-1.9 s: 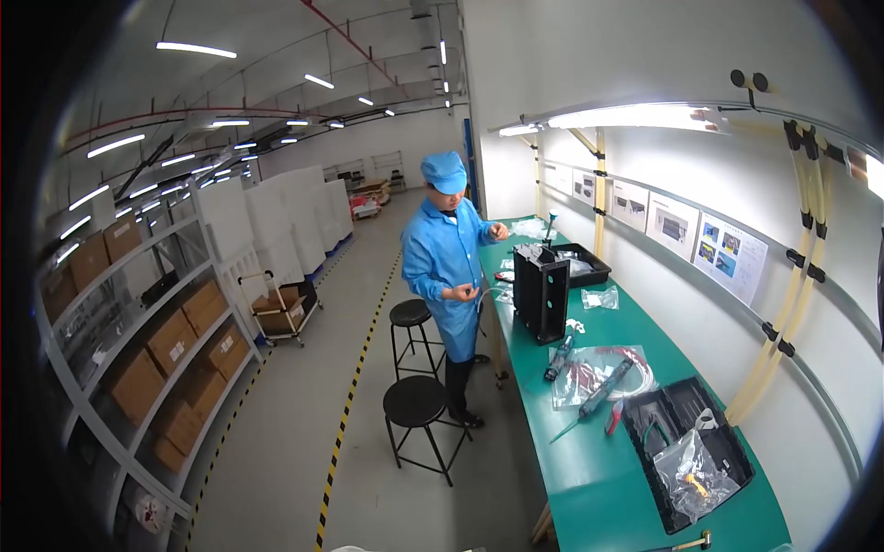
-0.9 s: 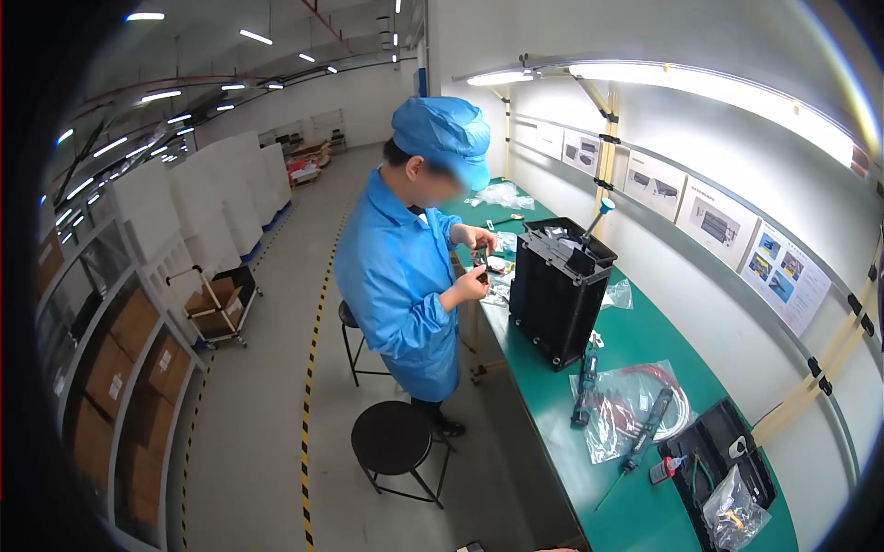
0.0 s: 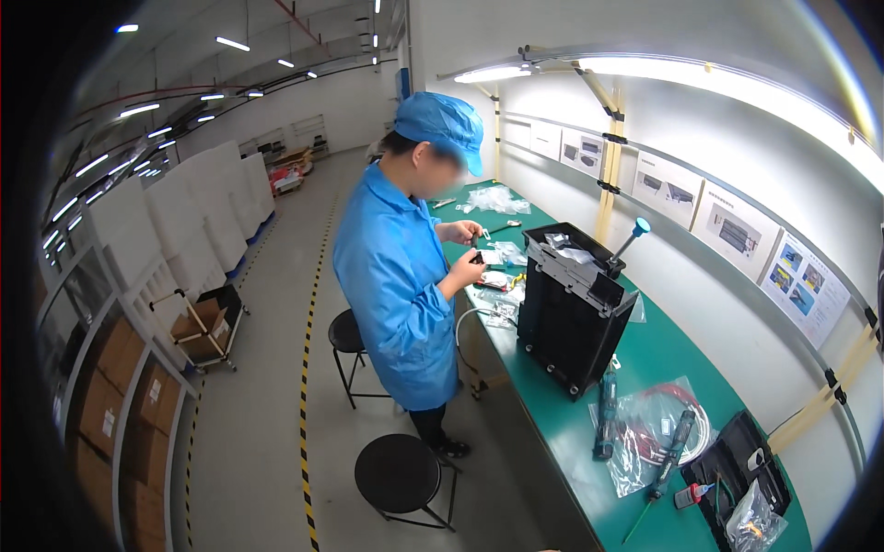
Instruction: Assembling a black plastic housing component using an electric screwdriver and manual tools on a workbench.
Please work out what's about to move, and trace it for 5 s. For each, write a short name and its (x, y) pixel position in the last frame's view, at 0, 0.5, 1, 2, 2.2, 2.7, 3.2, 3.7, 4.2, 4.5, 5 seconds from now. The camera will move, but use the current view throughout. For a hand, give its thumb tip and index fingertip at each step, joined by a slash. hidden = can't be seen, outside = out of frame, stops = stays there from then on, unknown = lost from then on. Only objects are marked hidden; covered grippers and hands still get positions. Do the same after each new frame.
left hand: outside (557, 523)/(566, 527) (569, 461)/(570, 471) (475, 305)/(485, 305) (465, 320)/(469, 314) (469, 320)/(469, 313) (472, 319)/(472, 314) (480, 315)/(479, 309) (517, 265)/(527, 262) (492, 274)/(494, 266) (554, 431)/(553, 439)
right hand: outside outside/(583, 550) (603, 479)/(601, 478) (565, 440)/(571, 444) (560, 456)/(573, 455) (552, 480)/(568, 479) (558, 434)/(561, 444) (555, 426)/(559, 430) (555, 432)/(558, 436) (557, 424)/(559, 428) (563, 433)/(567, 437)

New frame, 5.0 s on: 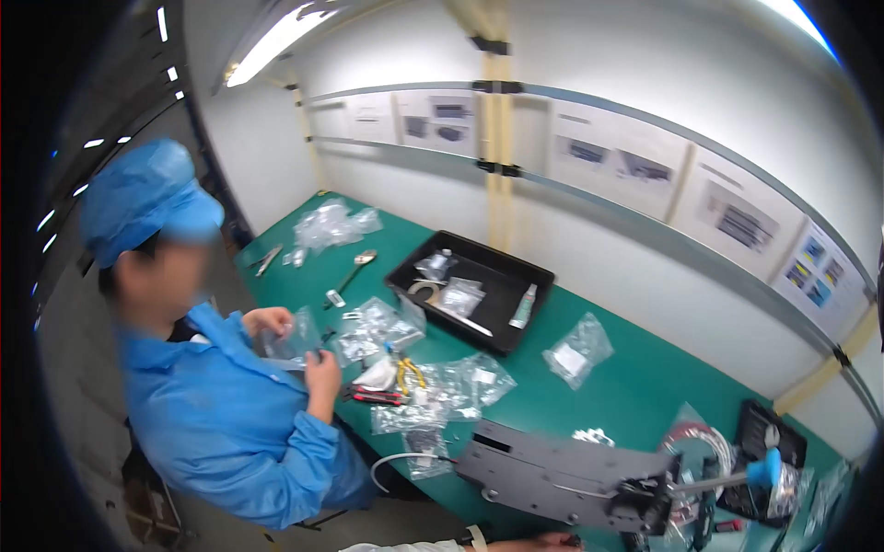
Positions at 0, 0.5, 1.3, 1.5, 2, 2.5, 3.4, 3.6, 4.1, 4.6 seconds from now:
small clear bag of fasteners: hidden outside hidden outside outside (802, 517) stops
left hand: (572, 544)/(573, 545) outside unknown

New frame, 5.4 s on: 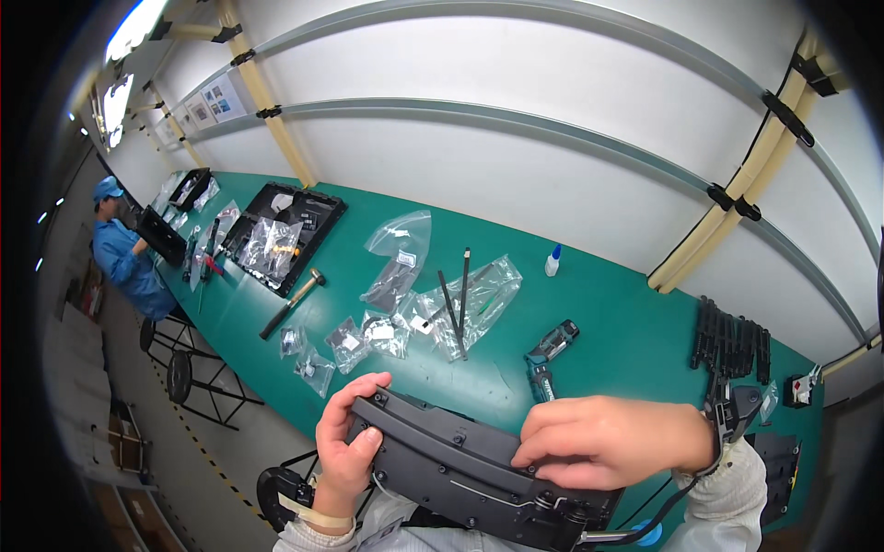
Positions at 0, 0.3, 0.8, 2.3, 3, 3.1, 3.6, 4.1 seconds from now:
teal electric screwdriver: (540, 363) (540, 363) (540, 363) (540, 363) (544, 363) (572, 358) (838, 333) (808, 448)
black plastic housing: (472, 469) (473, 469) (474, 467) (489, 471) (482, 478) (486, 477) (487, 460) (506, 454)
left hand: (376, 432)/(369, 384) (378, 433)/(373, 385) (379, 432)/(372, 383) (386, 437)/(383, 390) (377, 439)/(371, 394) (379, 437)/(374, 390) (375, 427)/(378, 381) (390, 429)/(390, 382)
right hand: (549, 474)/(534, 463) (548, 476)/(533, 470) (549, 471)/(528, 462) (553, 474)/(536, 467) (546, 401)/(564, 382) (572, 384)/(581, 369) (818, 382)/(799, 310) (800, 503)/(793, 342)

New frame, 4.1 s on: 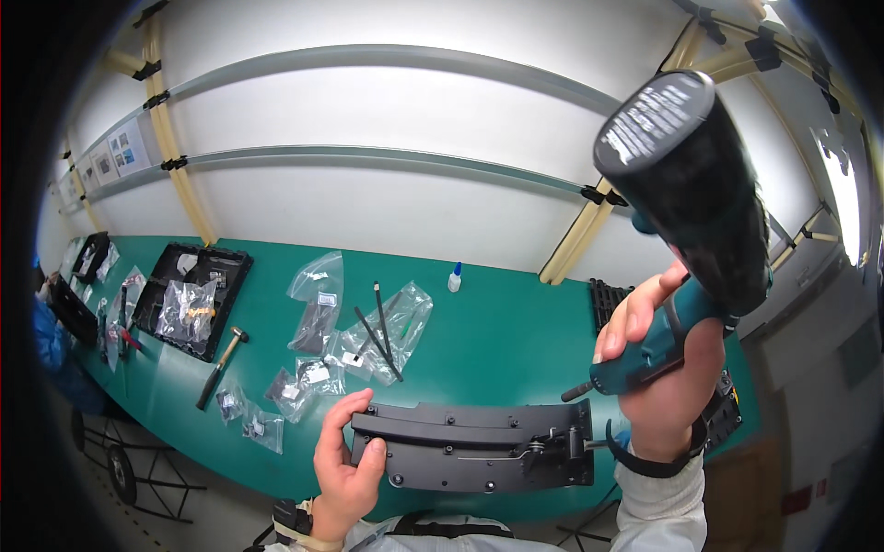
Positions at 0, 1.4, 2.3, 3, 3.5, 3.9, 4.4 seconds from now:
teal electric screwdriver: (684, 290) (620, 387) (623, 381) (619, 382) (607, 372) (622, 356) (604, 354)
black plastic housing: (472, 447) (478, 455) (490, 469) (489, 474) (492, 468) stops
left hand: (378, 446)/(364, 403) (383, 451)/(368, 409) (394, 468)/(377, 421) stops
right hand: (708, 327)/(662, 264) (645, 352)/(613, 319) (621, 377)/(656, 330) (633, 384)/(661, 337) (631, 419)/(641, 321) (688, 367)/(656, 292) (690, 421)/(590, 325)

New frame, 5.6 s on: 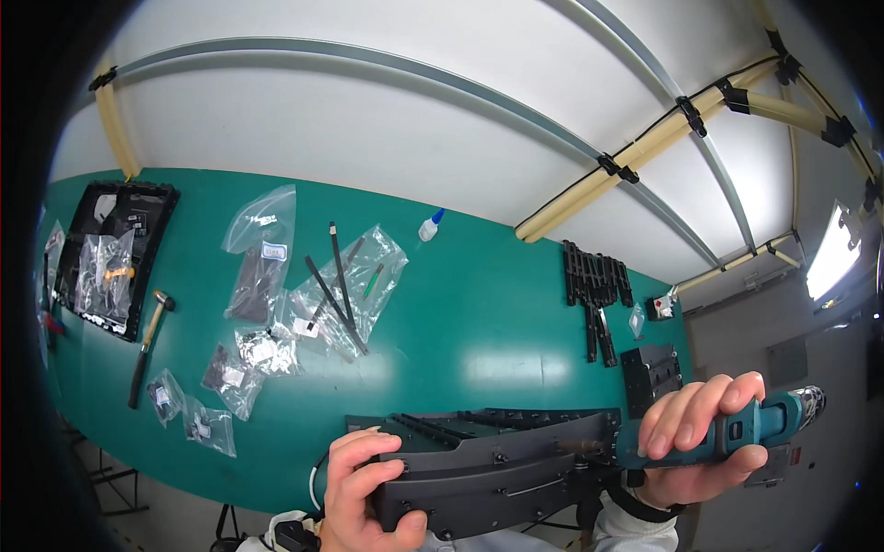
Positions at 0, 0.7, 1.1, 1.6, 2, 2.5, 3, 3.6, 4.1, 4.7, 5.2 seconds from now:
teal electric screwdriver: (725, 431) (725, 432) (729, 424) (748, 422) (731, 433) (722, 434) (718, 437) (715, 430) (719, 418) (711, 418) (708, 419)
left hand: (426, 513)/(395, 459) (430, 516)/(400, 461) (432, 521)/(396, 465) (425, 514)/(421, 461) (559, 461)/(557, 439) (553, 454)/(550, 433) (555, 442)/(548, 426) (564, 432)/(559, 424) (566, 438)/(560, 426) (554, 438)/(548, 427) (550, 445)/(552, 439)
right hand: (767, 460)/(735, 393) (782, 461)/(751, 394) (792, 461)/(764, 380) (806, 443)/(792, 383) (785, 442)/(773, 405) (768, 438)/(759, 408) (761, 439)/(753, 414) (759, 430)/(750, 406) (758, 426)/(754, 395) (757, 420)/(744, 395) (755, 417)/(742, 394)

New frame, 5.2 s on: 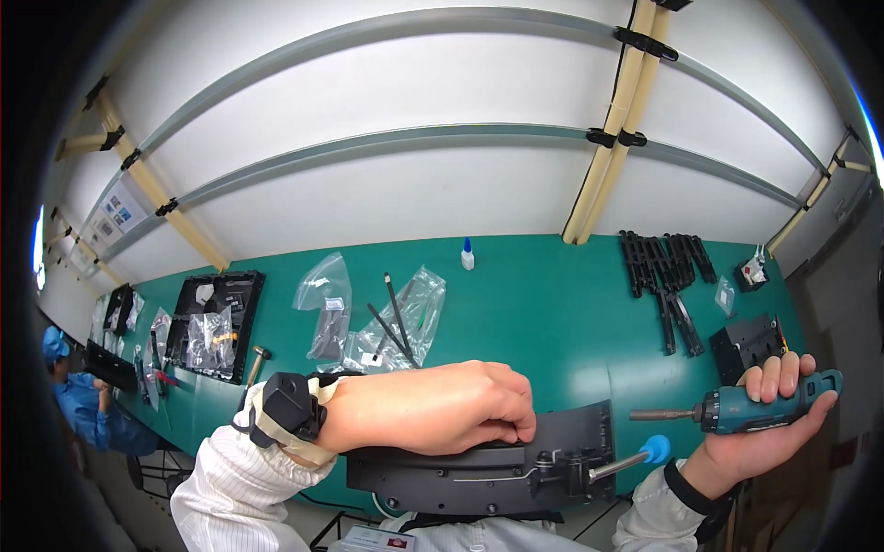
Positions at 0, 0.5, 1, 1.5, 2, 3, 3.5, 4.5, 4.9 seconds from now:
teal electric screwdriver: (762, 406) (762, 406) (762, 402) (762, 402) (762, 402) (699, 424) (646, 437) (617, 448) (610, 451)
left hand: (514, 442)/(521, 437) (514, 444)/(524, 438) (514, 443)/(523, 435) (509, 444)/(525, 440) (514, 439)/(526, 430) (517, 443)/(523, 437) (518, 442)/(527, 437) (525, 436)/(538, 434) (525, 438)/(540, 435)
right hand: (829, 392)/(805, 361) (834, 391)/(808, 357) (835, 388)/(809, 352) (836, 386)/(809, 347) (839, 387)/(812, 345) (806, 437)/(761, 354) (739, 483)/(697, 365) (678, 540)/(670, 390) (669, 550)/(658, 388)

